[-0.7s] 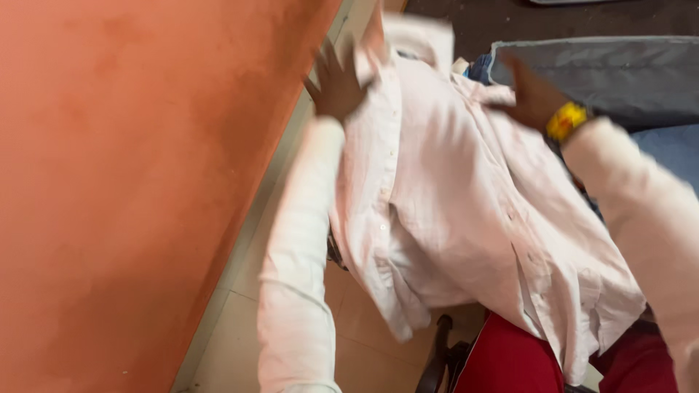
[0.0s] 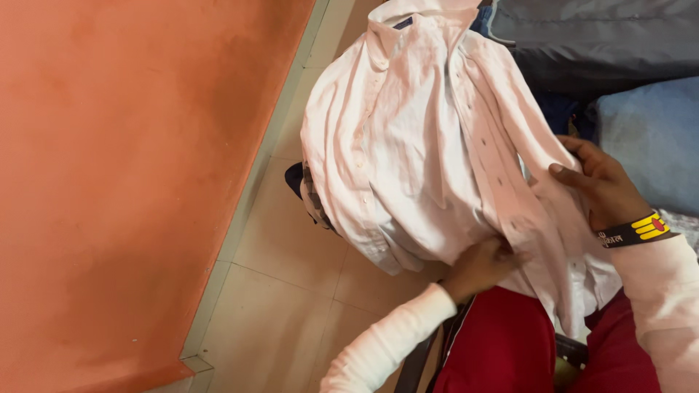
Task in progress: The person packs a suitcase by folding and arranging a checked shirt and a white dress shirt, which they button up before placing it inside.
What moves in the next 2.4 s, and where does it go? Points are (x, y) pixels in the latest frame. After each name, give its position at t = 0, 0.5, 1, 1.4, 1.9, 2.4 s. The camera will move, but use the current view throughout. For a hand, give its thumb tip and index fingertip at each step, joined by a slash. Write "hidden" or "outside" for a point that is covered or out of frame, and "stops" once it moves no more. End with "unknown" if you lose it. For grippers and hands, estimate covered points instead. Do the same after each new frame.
white dress shirt: (431, 158) (434, 146) (423, 137) (415, 150) (419, 135) (412, 144)
left hand: (519, 253)/(505, 256) (349, 194)/(351, 191) (359, 239)/(364, 239) (323, 193)/(307, 184) (465, 178)/(451, 161) (533, 250)/(528, 237)
right hand: (554, 169)/(549, 144) (568, 178)/(572, 160) (529, 181)/(540, 160) (540, 181)/(549, 170) (579, 173)/(584, 158) (547, 183)/(531, 145)

